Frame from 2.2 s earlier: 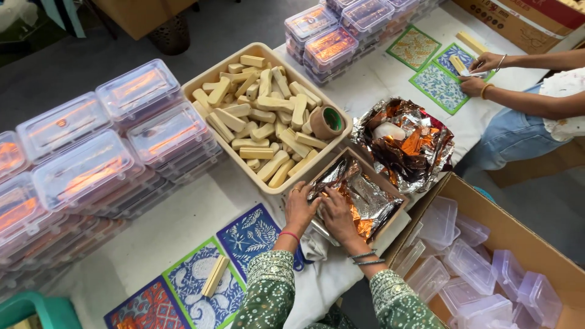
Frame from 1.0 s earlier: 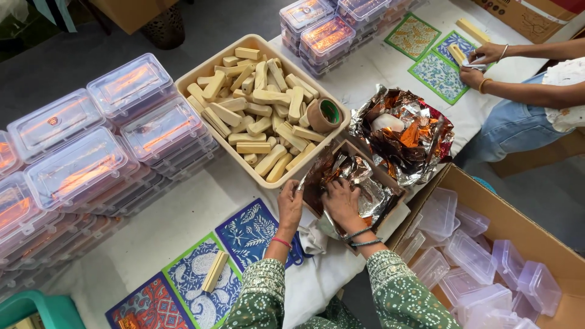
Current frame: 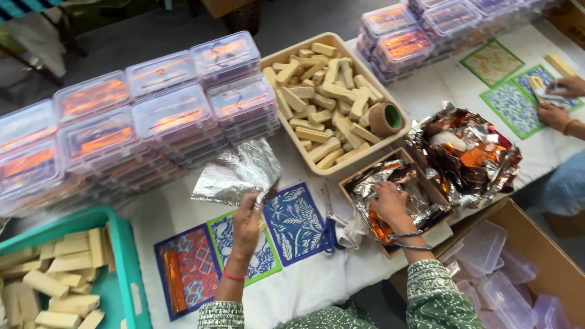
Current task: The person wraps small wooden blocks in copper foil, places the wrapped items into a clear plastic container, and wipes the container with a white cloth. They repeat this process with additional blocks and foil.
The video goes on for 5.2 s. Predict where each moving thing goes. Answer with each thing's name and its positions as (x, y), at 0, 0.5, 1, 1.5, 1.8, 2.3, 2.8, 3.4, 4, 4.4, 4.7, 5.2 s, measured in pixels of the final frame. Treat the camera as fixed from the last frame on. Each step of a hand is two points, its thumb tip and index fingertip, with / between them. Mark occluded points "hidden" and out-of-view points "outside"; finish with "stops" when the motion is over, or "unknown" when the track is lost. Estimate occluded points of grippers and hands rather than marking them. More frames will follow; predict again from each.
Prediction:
copper and silver foil sheet: (238, 174) (250, 220) (248, 245) (235, 276) (208, 258) (236, 250) (256, 245) (265, 232) (257, 239) (260, 237) (263, 234) (266, 238)
small pale wooden block: (253, 236) (253, 236) (253, 236) (253, 236) (245, 243) (284, 219) (294, 244) (305, 247) (305, 248) (304, 251) (307, 247) (257, 222)
left hand: (256, 204)/(261, 198) (278, 257)/(282, 240) (262, 289)/(261, 274) (224, 281)/(224, 271) (206, 281)/(200, 270) (234, 268)/(234, 255) (260, 256)/(264, 247) (247, 240)/(246, 236) (247, 238)/(248, 233) (272, 251)/(262, 228) (289, 258)/(274, 225) (291, 261)/(275, 231)
right hand: (370, 197)/(371, 185) (324, 198)/(326, 188) (283, 240)/(281, 236) (260, 275)/(260, 269) (256, 236)/(247, 225) (278, 236)/(276, 227) (289, 249)/(286, 243) (293, 250)/(296, 243) (294, 253)/(298, 250) (295, 255)/(299, 250) (297, 253)/(306, 245) (264, 229)/(257, 215)

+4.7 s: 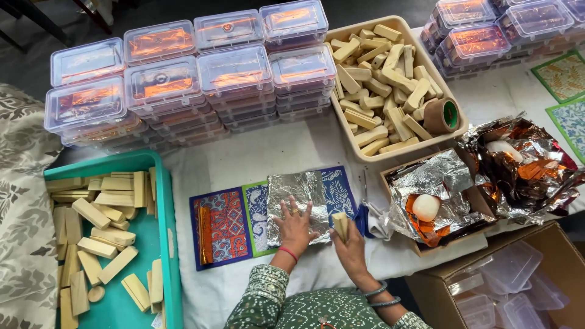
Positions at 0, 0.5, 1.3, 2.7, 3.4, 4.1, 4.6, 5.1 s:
copper and silver foil sheet: (297, 207) (299, 211) (296, 215) (288, 208) (292, 208) (290, 201) (291, 200) (286, 199)
small pale wooden block: (340, 226) (294, 193) (289, 199) (285, 188) hidden hidden hidden hidden
left hand: (318, 234)/(309, 200) (319, 237)/(309, 206) (329, 252)/(322, 221) (320, 239)/(312, 211) (279, 202)/(276, 181) (287, 210)/(286, 199) stops
right hand: (330, 229)/(339, 224) (299, 201)/(295, 187) (294, 204)/(290, 195) (299, 179)/(296, 177) (303, 199)/(296, 193) (305, 186)/(308, 184) (310, 191)/(310, 182) (296, 192)/(293, 183)

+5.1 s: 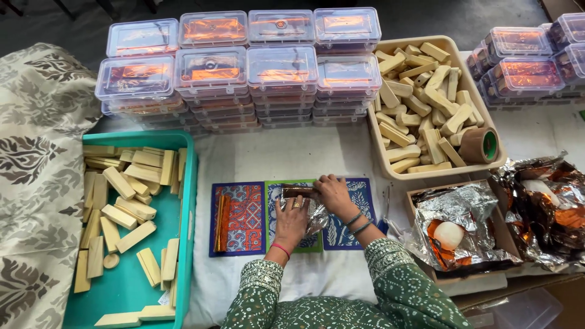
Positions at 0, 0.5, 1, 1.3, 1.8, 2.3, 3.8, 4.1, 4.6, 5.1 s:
copper and silver foil sheet: (306, 201) (305, 202) (305, 203) (305, 202) (302, 201) (305, 208) (303, 217) (305, 217) (302, 211) (302, 210)
left hand: (306, 216)/(307, 199) (305, 218)/(305, 200) (305, 221)/(305, 201) (304, 222)/(305, 202) (306, 223)/(306, 202) (319, 245)/(319, 216) (322, 272)/(340, 246) (322, 271)/(340, 245) (332, 267)/(336, 238) (334, 269)/(337, 238)
right hand: (318, 196)/(316, 186) (321, 199)/(321, 189) (325, 200)/(321, 192) (324, 199)/(320, 190) (320, 200)/(319, 195) (319, 201)/(313, 189) (317, 211)/(318, 206) (315, 208)/(315, 194) stops

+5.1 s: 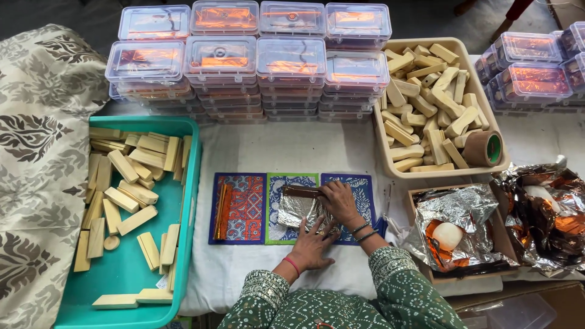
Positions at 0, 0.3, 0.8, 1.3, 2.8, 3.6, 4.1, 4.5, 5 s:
copper and silver foil sheet: (304, 203) (302, 202) (302, 205) (302, 207) (298, 207) (297, 213) (308, 211) (321, 216) (322, 214)
left hand: (334, 262)/(338, 232) (334, 263)/(338, 230) (334, 265)/(337, 231) (334, 266)/(338, 231) (336, 269)/(336, 235) (338, 267)/(336, 236) (309, 214)/(307, 206) (301, 208)/(306, 204) (305, 212)/(306, 202)
right hand: (318, 199)/(320, 189) (321, 200)/(319, 190) (326, 211)/(318, 194) (331, 215)/(317, 201) (311, 207)/(309, 199) (319, 220)/(309, 210) (315, 217)/(312, 205) (347, 216)/(341, 208) (340, 211)/(346, 213)

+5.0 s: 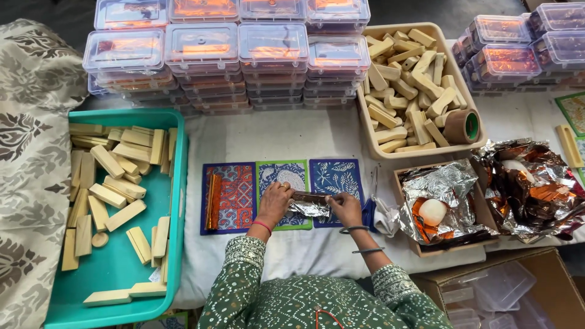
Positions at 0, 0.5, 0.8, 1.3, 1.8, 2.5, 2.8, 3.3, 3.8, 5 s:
copper and silver foil sheet: (309, 203) (309, 202) (299, 199) (295, 201) (294, 204) (294, 212) (292, 215) (297, 215) (258, 191) (250, 208)
left hand: (292, 202)/(293, 192) (292, 202)/(294, 193) (290, 200)/(292, 191) (295, 216)/(288, 198) (285, 207)/(284, 197) (285, 216)/(286, 212) (285, 222)/(285, 205) (285, 223)/(282, 209) (256, 213)/(244, 212) (252, 219)/(239, 211)
right hand: (327, 199)/(333, 200) (330, 195)/(332, 190) (305, 200)/(301, 193) (308, 206)/(302, 196) (305, 208)/(302, 201) (307, 218)/(301, 213) (309, 221)/(303, 218) (311, 219)/(314, 207) (309, 215)/(316, 197) (258, 201)/(252, 197)

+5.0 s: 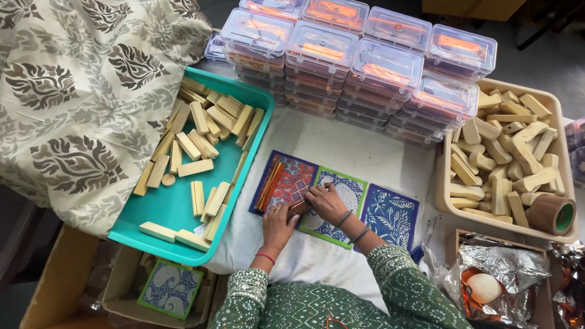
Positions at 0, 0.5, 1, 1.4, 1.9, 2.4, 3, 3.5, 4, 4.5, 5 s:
copper and silver foil sheet: (301, 207) (307, 211) (309, 211) (309, 214) (313, 211) (304, 207) (286, 203) (283, 187) (283, 188) stops
left hand: (298, 217)/(290, 205) (300, 220)/(295, 213) (300, 218)/(296, 217) (294, 212)/(291, 212) (305, 220)/(303, 212) (300, 215)/(294, 209) (286, 208)/(286, 209) (277, 202)/(280, 207) (270, 209)/(273, 219) (299, 219)/(293, 208) (331, 236)/(330, 216)
right hand: (310, 203)/(307, 197) (322, 206)/(320, 199) (322, 206)/(321, 202) (322, 203)/(323, 203) (322, 203)/(322, 199) (316, 213)/(307, 197) (296, 195)/(289, 189) (295, 185)/(290, 170) (287, 198)/(282, 186) (305, 205)/(301, 193) (394, 266)/(397, 257)

